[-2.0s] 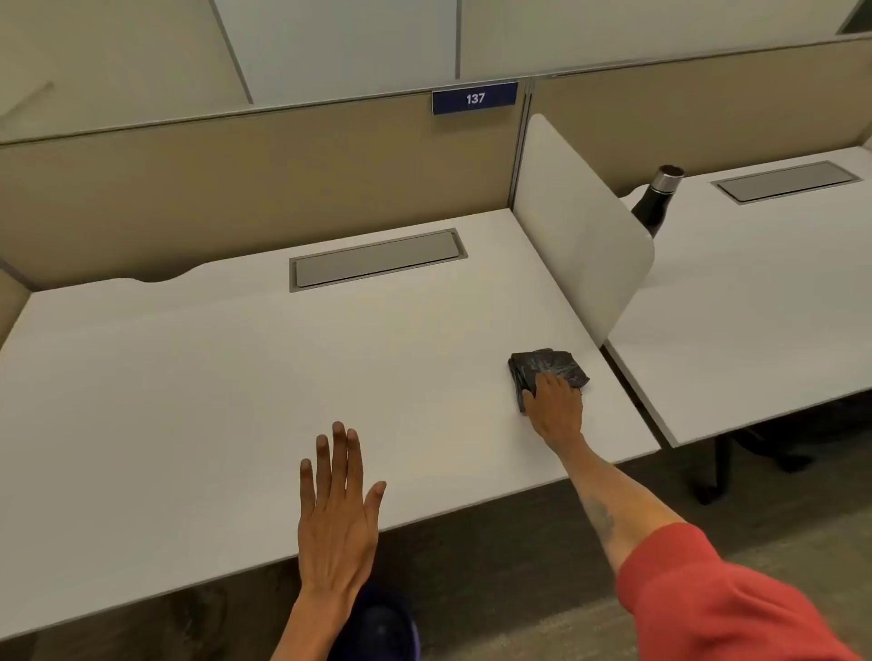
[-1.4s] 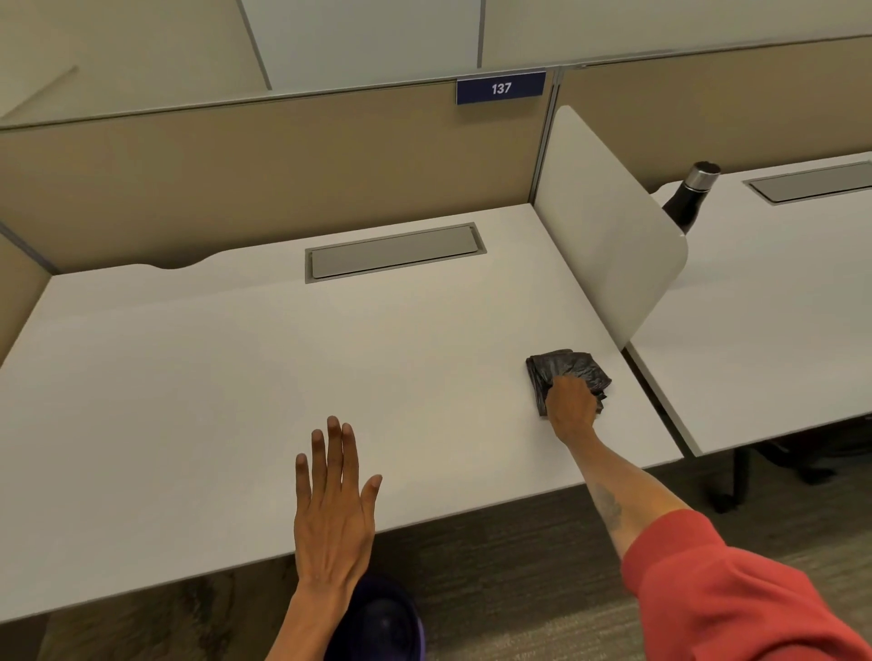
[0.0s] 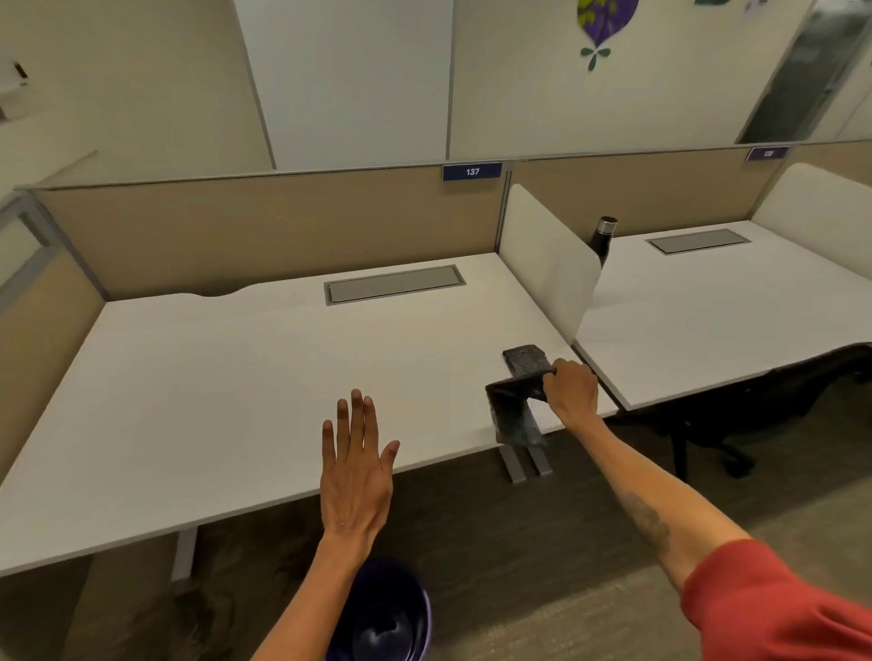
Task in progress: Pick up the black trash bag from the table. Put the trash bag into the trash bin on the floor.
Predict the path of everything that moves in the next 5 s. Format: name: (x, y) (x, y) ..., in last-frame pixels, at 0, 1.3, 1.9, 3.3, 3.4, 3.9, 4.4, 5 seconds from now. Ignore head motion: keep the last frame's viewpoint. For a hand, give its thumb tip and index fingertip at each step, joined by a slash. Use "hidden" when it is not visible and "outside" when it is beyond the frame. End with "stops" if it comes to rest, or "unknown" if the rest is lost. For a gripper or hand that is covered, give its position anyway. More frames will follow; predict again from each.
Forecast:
black trash bag: (515, 405) (377, 660) outside outside outside (359, 629) (340, 656) (363, 638)
left hand: (393, 441)/(360, 401) (367, 623)/(363, 638) (283, 558)/(309, 572) outside/(189, 649) outside/(213, 652) (236, 647)/(227, 597) outside/(190, 592) outside/(253, 655)
right hand: (559, 373)/(558, 383) (388, 529)/(389, 547) (365, 600)/(364, 622) (488, 609)/(462, 630) (487, 601)/(453, 608) (469, 607)/(449, 532) (487, 599)/(452, 596) (471, 542)/(491, 537)

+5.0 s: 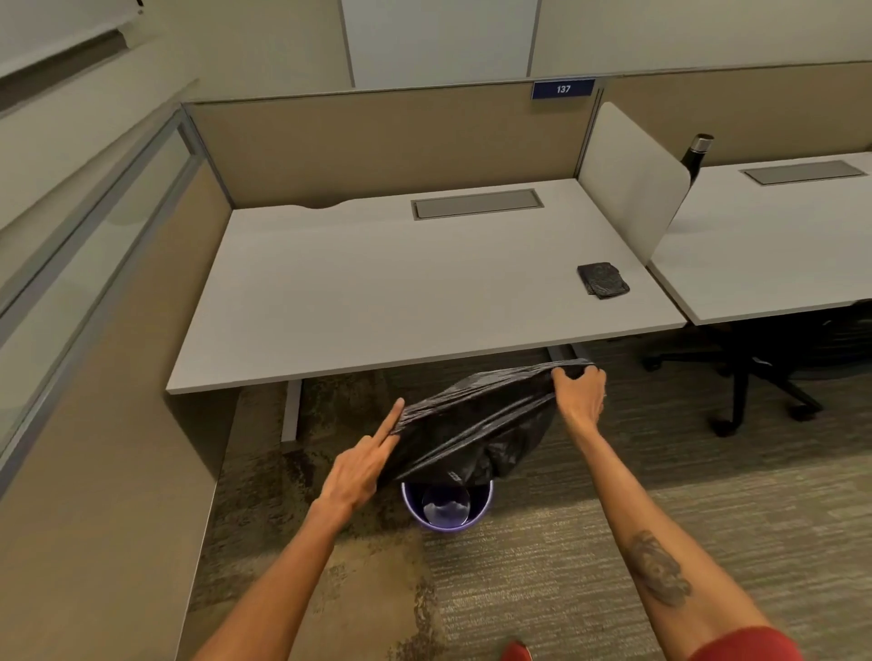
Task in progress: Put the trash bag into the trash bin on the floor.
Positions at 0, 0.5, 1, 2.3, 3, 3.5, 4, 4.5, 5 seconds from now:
black trash bag: (474, 425) (461, 430) (476, 371) (461, 467) (449, 464) (449, 470) (448, 469) (448, 477) (448, 485)
left hand: (373, 466)/(398, 426) (394, 448)/(376, 393) (419, 379)/(393, 324) (423, 488)/(409, 448) (415, 487)/(384, 449) (429, 489)/(402, 459) (415, 497)/(408, 492) (429, 517)/(413, 498) (418, 522)/(408, 511)
right hand: (559, 372)/(573, 374) (552, 439)/(545, 418) (539, 380)/(560, 347) (507, 476)/(508, 437) (495, 478)/(496, 436) (483, 478)/(483, 464) (485, 479)/(482, 467) (488, 489)/(487, 477) (485, 498)/(490, 500)

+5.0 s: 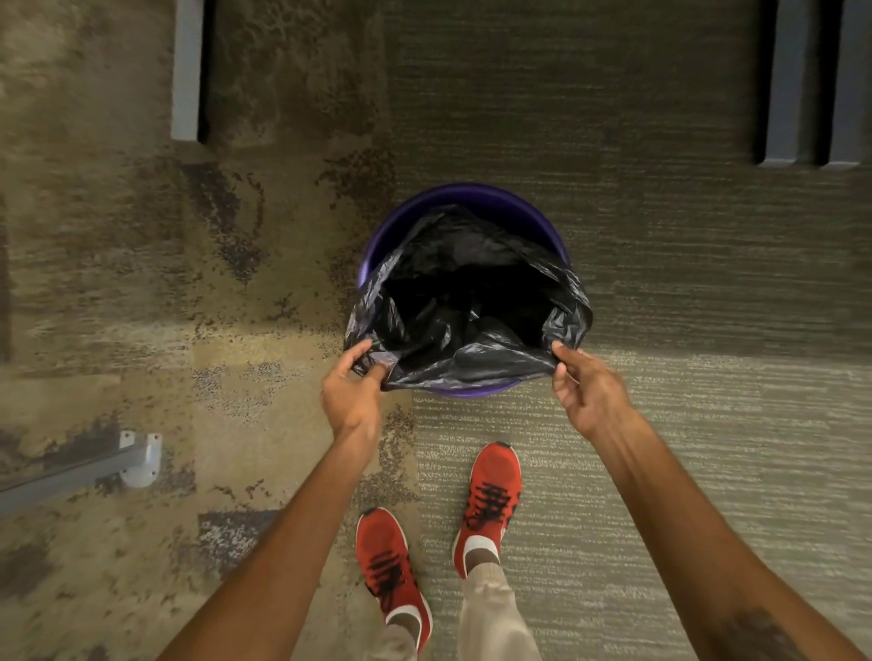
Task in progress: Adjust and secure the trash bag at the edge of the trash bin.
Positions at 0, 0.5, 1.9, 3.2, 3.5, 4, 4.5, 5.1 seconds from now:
black trash bag: (467, 303) (473, 331) (465, 321) (471, 312) stops
left hand: (382, 369)/(365, 340) (375, 397)/(366, 363) (355, 334)/(323, 303) (382, 272)/(361, 241) (393, 259)/(376, 228) (395, 240)/(412, 208) (414, 214)/(412, 214) (401, 214)/(402, 200)
right hand: (547, 349)/(554, 350) (564, 360)/(558, 362) (567, 329)/(564, 332) (567, 264)/(568, 259) (553, 259)/(557, 234) (550, 236)/(544, 232) (528, 231)/(525, 225) (519, 230)/(517, 227)

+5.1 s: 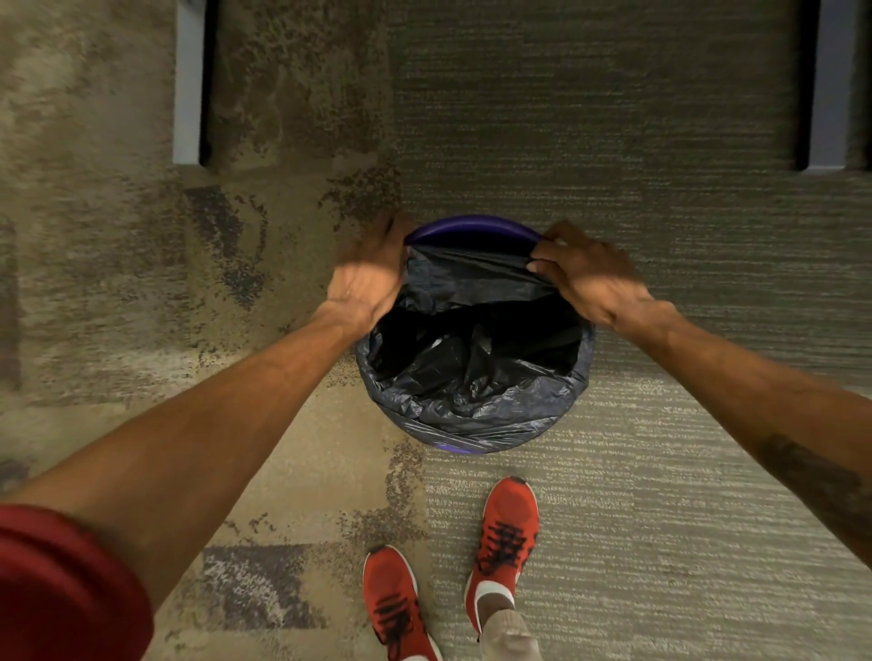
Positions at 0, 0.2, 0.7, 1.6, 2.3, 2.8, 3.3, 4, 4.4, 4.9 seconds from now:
left hand: (400, 248)/(402, 232) (388, 262)/(391, 244) (381, 258)/(374, 255) (399, 227)/(390, 232) (354, 296)/(369, 304) (397, 446)/(400, 444) (422, 440)/(424, 454) (421, 440)/(418, 454) (424, 449)/(421, 458) (431, 469)/(426, 457)
right hand: (532, 264)/(529, 258) (526, 258)/(524, 258) (501, 252)/(500, 250) (487, 211)/(490, 217) (531, 220)/(524, 235) (553, 434)/(550, 427) (471, 447)/(472, 436) (479, 448)/(474, 463) (464, 449)/(480, 455) (469, 473)/(477, 464)

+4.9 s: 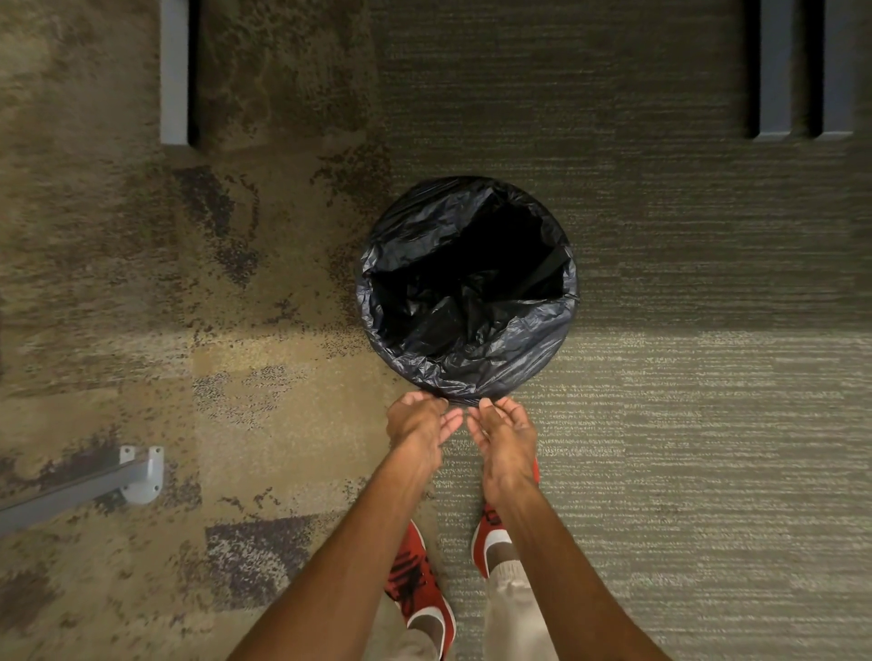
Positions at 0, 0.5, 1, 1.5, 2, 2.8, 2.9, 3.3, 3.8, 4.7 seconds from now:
black trash bag: (467, 289) (466, 282) (465, 281) (466, 279) (464, 276) (464, 289) (464, 289) (466, 280) (445, 273) (203, 267)
round purple trash bin: (467, 290) (467, 290) (467, 290) (467, 290) (467, 290) (467, 290) (467, 290) (467, 278) (444, 273) (186, 271)
left hand: (444, 405)/(437, 397) (417, 392)/(410, 373) (373, 345)/(391, 356) (472, 319)/(460, 298) (493, 339)/(482, 339) (440, 236)/(432, 227) (447, 237)/(438, 231) (400, 313)/(355, 286) (365, 338)/(338, 317) (132, 341)/(126, 320)
right hand: (479, 406)/(486, 398) (505, 388)/(500, 376) (571, 306)/(569, 303) (579, 328)/(565, 337) (488, 296)/(472, 285) (449, 341)/(460, 313) (451, 333)/(461, 306) (549, 301)/(579, 268) (517, 332)/(529, 295) (274, 309)/(283, 274)

